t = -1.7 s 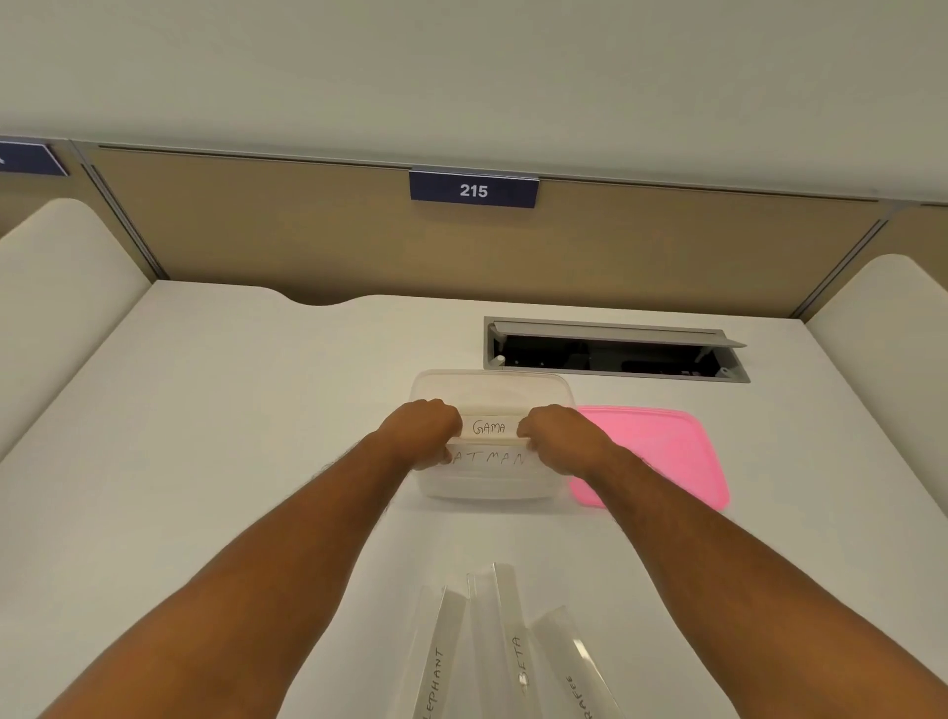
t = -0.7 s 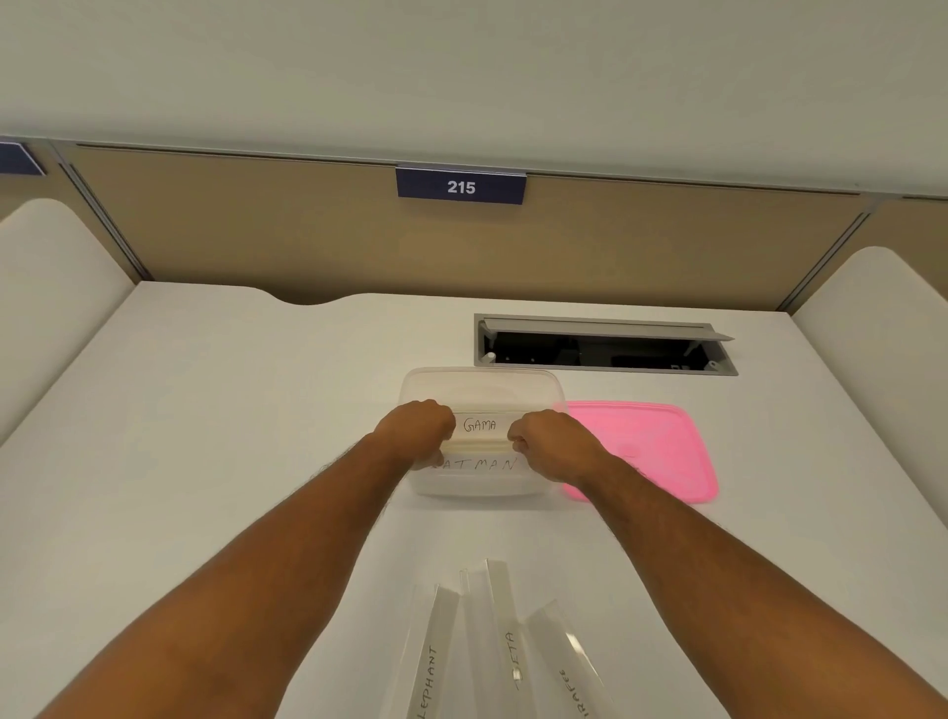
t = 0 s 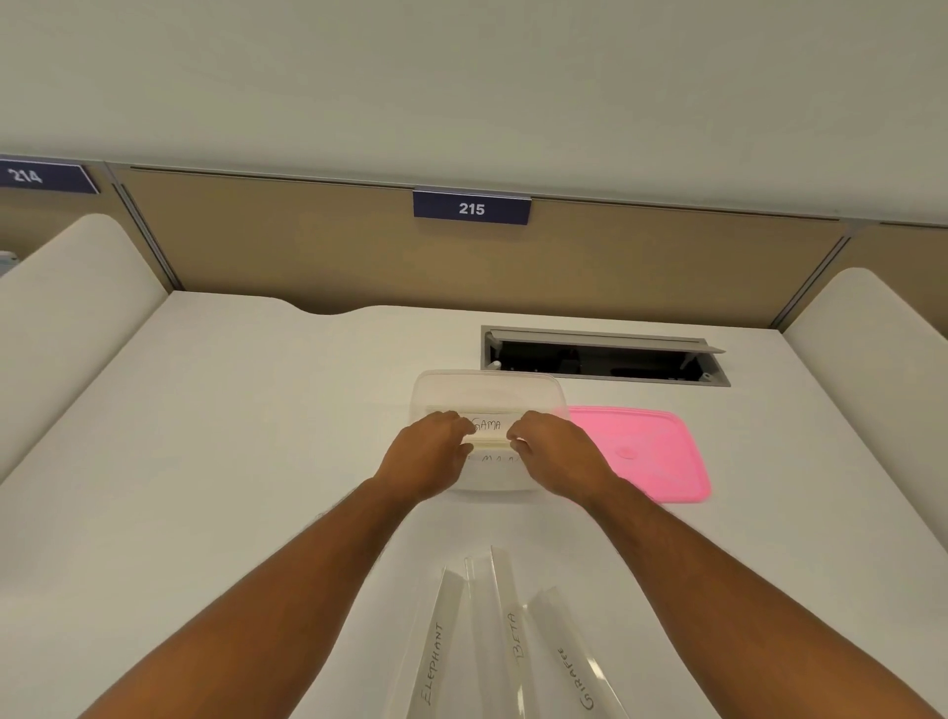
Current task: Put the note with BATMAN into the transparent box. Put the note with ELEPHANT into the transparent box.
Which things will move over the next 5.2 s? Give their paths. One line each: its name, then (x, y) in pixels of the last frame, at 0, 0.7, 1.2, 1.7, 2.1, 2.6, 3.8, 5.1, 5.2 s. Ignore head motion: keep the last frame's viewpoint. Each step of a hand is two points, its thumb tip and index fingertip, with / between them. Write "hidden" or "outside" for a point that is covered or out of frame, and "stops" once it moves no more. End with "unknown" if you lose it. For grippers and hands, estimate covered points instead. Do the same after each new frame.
ELEPHANT note in clear holder: (431, 660) (431, 660) (431, 660) (427, 663) (421, 643) (459, 536) (496, 437) (492, 450) (491, 458)
left hand: (467, 443)/(472, 426) (450, 535)/(449, 498) (444, 595)/(424, 553) (432, 603)/(416, 566) (420, 591)/(420, 569) (452, 597)/(437, 541) (455, 467)/(454, 416) (439, 447)/(441, 433) (436, 442)/(441, 432)
right hand: (517, 439)/(512, 442) (463, 529)/(459, 516) (456, 573)/(432, 547) (449, 572)/(431, 548) (445, 558)/(428, 549) (488, 481)/(475, 475) (534, 461)/(527, 416) (535, 448)/(528, 439) (545, 437)/(534, 442)

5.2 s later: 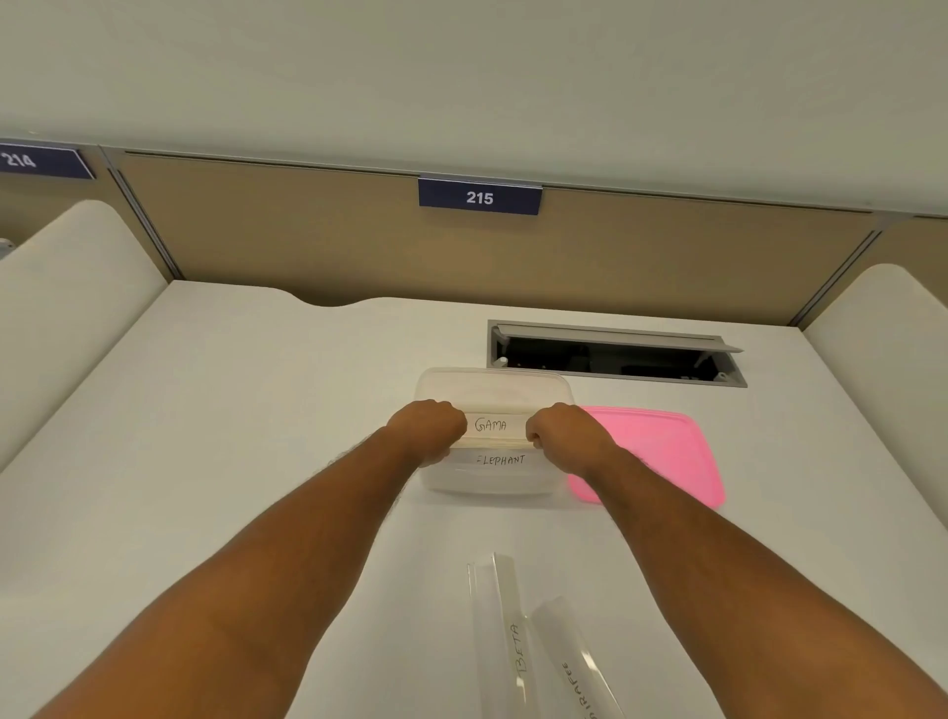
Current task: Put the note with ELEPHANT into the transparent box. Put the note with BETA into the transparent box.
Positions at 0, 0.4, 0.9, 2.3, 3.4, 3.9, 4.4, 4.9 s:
BETA note in clear holder: (505, 646) (505, 646) (505, 646) (499, 632) (505, 503) (508, 458) (507, 397) (503, 399)
left hand: (439, 443)/(444, 433) (438, 440)/(444, 433) (466, 454)/(471, 439) (483, 565)/(472, 540) (494, 553)/(484, 512) (482, 490)/(485, 448) (464, 418)/(474, 375) (456, 414)/(460, 373)
right hand: (553, 440)/(540, 444) (556, 439)/(543, 447) (528, 449)/(526, 457) (513, 542)/(493, 520) (565, 461)/(554, 451) (548, 487)/(536, 441) (549, 421)/(548, 382) (539, 419)/(534, 370)

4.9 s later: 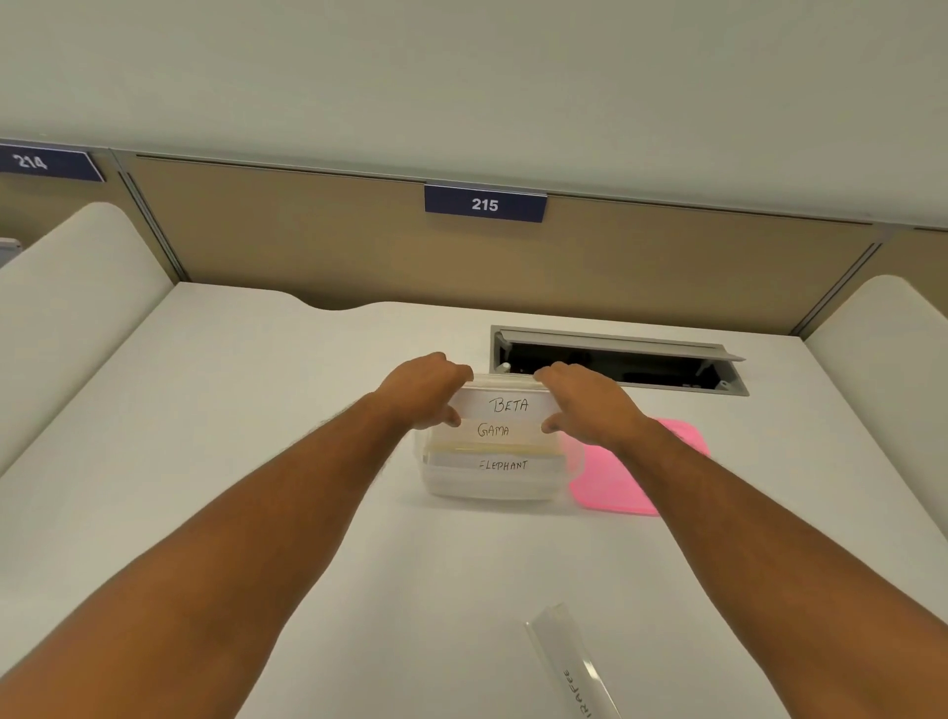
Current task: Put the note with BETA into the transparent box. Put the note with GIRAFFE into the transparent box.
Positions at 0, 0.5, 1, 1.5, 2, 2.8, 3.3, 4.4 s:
BETA note in clear holder: (507, 405) (502, 420) (499, 427) stops
GIRAFFE note in clear holder: (575, 672) (575, 672) (575, 672) (575, 672) (575, 672) (588, 690) (570, 649) (543, 473)
left hand: (459, 419)/(464, 379) (453, 431)/(455, 398) (443, 432)/(449, 413) (458, 415)/(461, 408) (504, 459)/(504, 453) (509, 548)/(505, 549) (518, 550)/(512, 548) (530, 530)/(508, 489)
right hand: (542, 426)/(537, 376) (536, 435)/(534, 400) (540, 426)/(536, 417) (540, 417)/(534, 417) (530, 454)/(532, 446) (523, 622)/(531, 602) (562, 558)/(547, 557) (609, 452)/(600, 423)

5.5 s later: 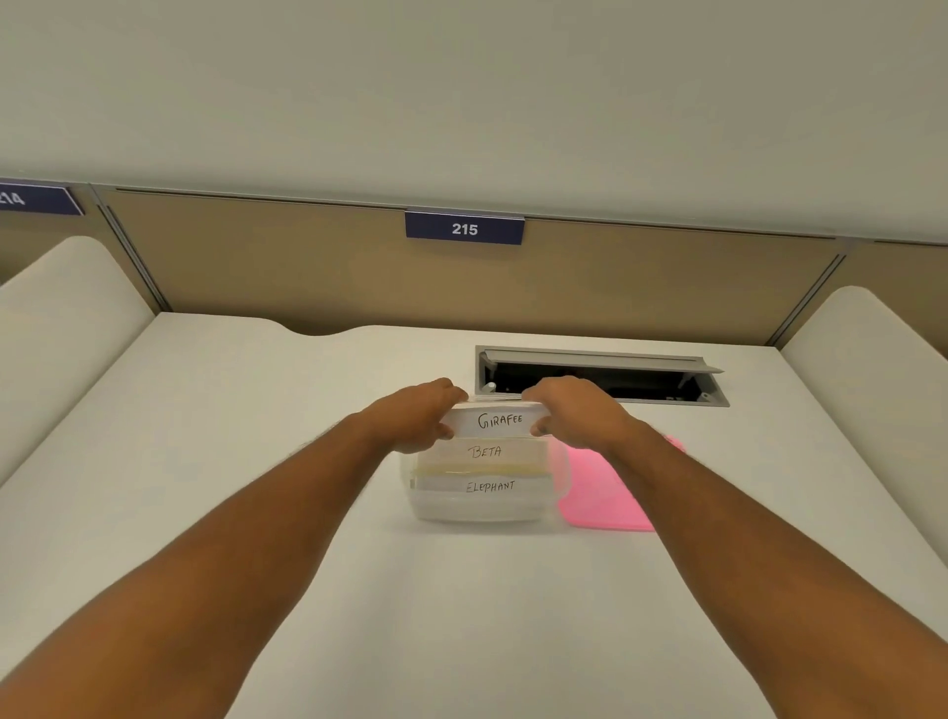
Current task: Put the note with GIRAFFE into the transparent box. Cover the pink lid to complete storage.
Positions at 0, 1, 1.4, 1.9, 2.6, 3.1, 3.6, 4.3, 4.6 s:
GIRAFFE note in clear holder: (498, 421) (487, 446) (490, 448) (490, 448) (490, 448) hidden hidden hidden hidden
pink plastic lid: (610, 489) (610, 489) (610, 489) (629, 481) (589, 336) (488, 430) (480, 439) stops
left hand: (451, 430)/(463, 395) (443, 446)/(453, 428) (440, 435)/(428, 397) (433, 431)/(428, 399) (437, 430)/(437, 407) (398, 471)/(403, 465) (398, 484)/(398, 470) (409, 475)/(406, 465) (419, 449)/(398, 419)
right hand: (533, 429)/(535, 417) (522, 440)/(521, 429) (586, 459)/(576, 456) (577, 533)/(578, 529) (645, 384)/(639, 383) (578, 455)/(568, 450) (572, 471)/(560, 463) (566, 472)/(564, 466) (563, 451)/(576, 424)

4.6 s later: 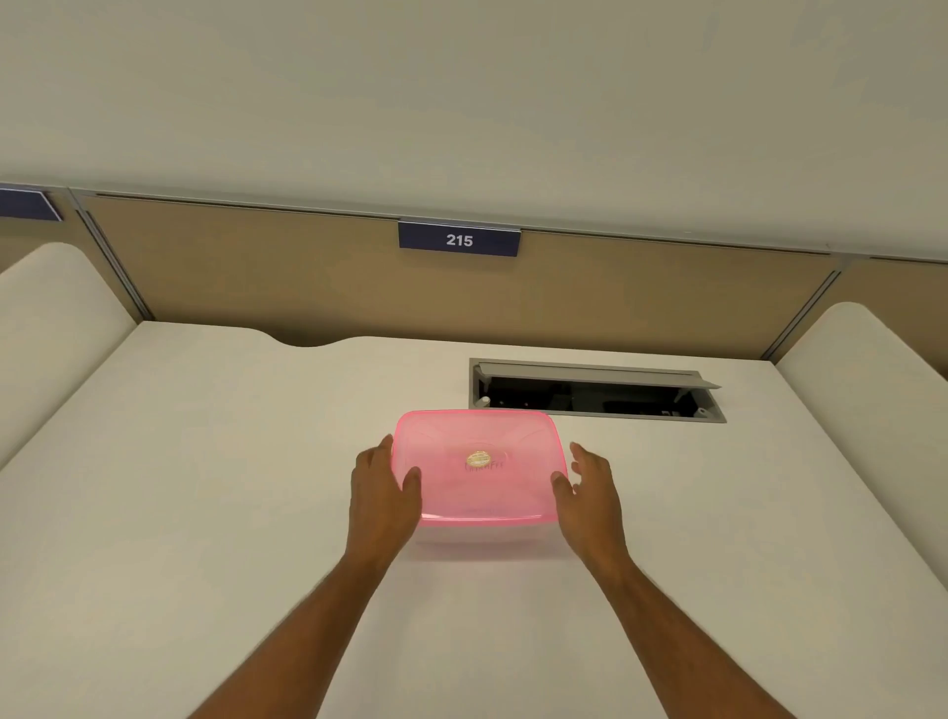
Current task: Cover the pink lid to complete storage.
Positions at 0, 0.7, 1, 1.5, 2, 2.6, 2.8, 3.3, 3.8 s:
left hand: (411, 470)/(389, 438) (428, 412)/(416, 411) (426, 407)/(418, 408) (425, 404)/(419, 416) (407, 420)/(414, 419) (403, 423)/(413, 430) (414, 394)/(413, 421) (412, 451)/(394, 448) (409, 451)/(396, 452)
right hand: (560, 473)/(573, 444) (527, 414)/(529, 408) (527, 410)/(529, 401) (530, 398)/(531, 418) (539, 421)/(536, 425) (540, 427)/(535, 431) (541, 408)/(542, 423) (555, 449)/(565, 469) (562, 451)/(556, 483)

